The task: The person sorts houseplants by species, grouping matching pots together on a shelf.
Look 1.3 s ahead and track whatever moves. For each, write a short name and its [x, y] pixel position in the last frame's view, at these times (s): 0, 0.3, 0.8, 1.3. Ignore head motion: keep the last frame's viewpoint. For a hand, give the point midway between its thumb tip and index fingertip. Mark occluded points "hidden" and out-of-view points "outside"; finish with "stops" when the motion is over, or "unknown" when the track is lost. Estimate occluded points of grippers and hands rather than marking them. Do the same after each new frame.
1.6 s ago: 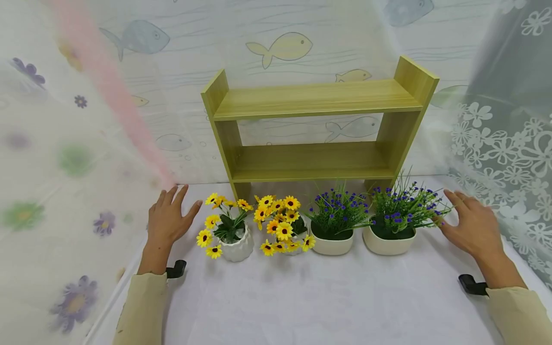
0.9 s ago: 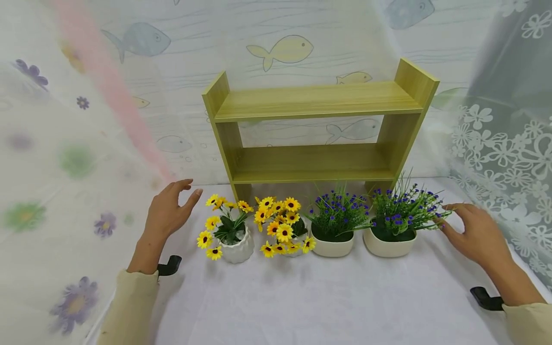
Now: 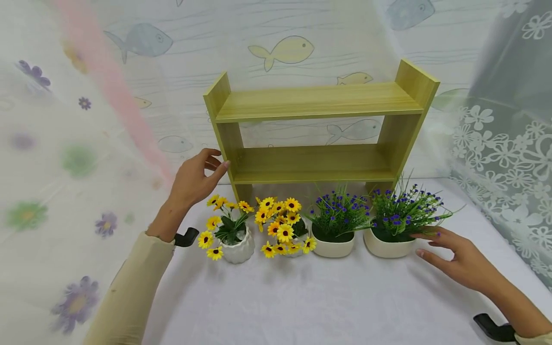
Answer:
purple flowers in oval cream pot: [394, 230] [394, 230] [402, 233] [415, 217]
right hand: [412, 246] [410, 248] [416, 250] [430, 239]

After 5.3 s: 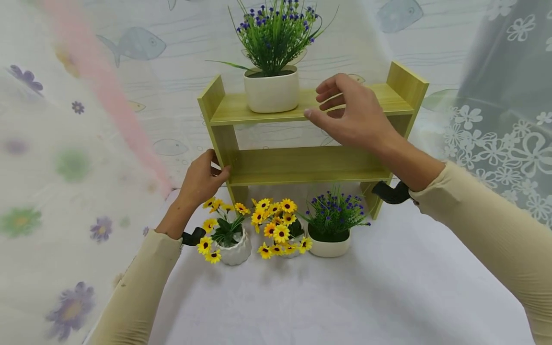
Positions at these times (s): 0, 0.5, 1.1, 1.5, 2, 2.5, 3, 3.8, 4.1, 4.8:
purple flowers in oval cream pot: [330, 229] [330, 229] [330, 229] [330, 229] [330, 229] [331, 230] [336, 222] [348, 184] [354, 165] [364, 102]
right hand: [311, 104] [332, 153] [358, 215] [344, 243] [343, 244] [342, 246] [347, 238] [363, 205] [370, 188] [386, 128]

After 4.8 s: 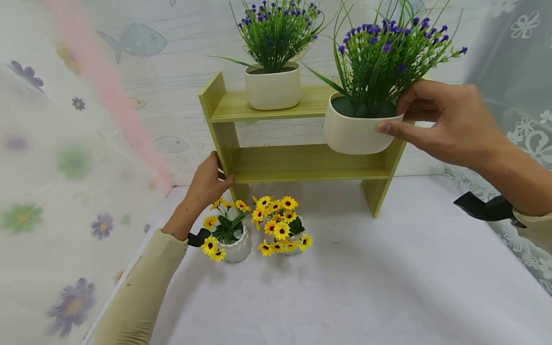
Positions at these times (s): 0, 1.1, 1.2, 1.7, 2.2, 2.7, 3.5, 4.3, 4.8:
purple flowers in oval cream pot: [367, 99] [360, 59] stops
right hand: [389, 125] [379, 76] [378, 74] [382, 75] [374, 112] [346, 174] [301, 230] [298, 233] [294, 234]

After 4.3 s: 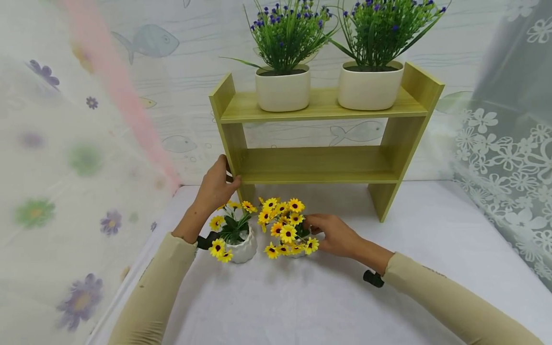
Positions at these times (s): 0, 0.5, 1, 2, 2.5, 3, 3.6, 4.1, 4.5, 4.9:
dense yellow flowers in white ribbed pot: [290, 231] [290, 231] [295, 218] [336, 159] [346, 151] [350, 149] stops
right hand: [305, 236] [301, 238] [308, 222] [349, 170] [357, 156] [360, 151] [368, 160] [349, 188] [312, 212] [282, 225]

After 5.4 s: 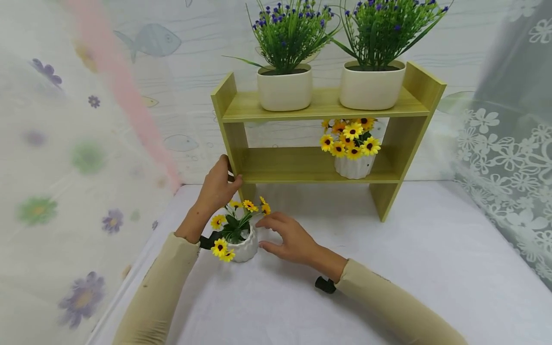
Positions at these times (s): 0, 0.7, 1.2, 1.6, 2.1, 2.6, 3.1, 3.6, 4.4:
sparse yellow flowers in white ribbed pot: [238, 233] [238, 233] [240, 234] [249, 232] [260, 219] [274, 185] [278, 160] [273, 152] [275, 149]
right hand: [255, 236] [244, 242] [246, 244] [255, 243] [267, 233] [281, 202] [283, 172] [276, 161] [290, 173]

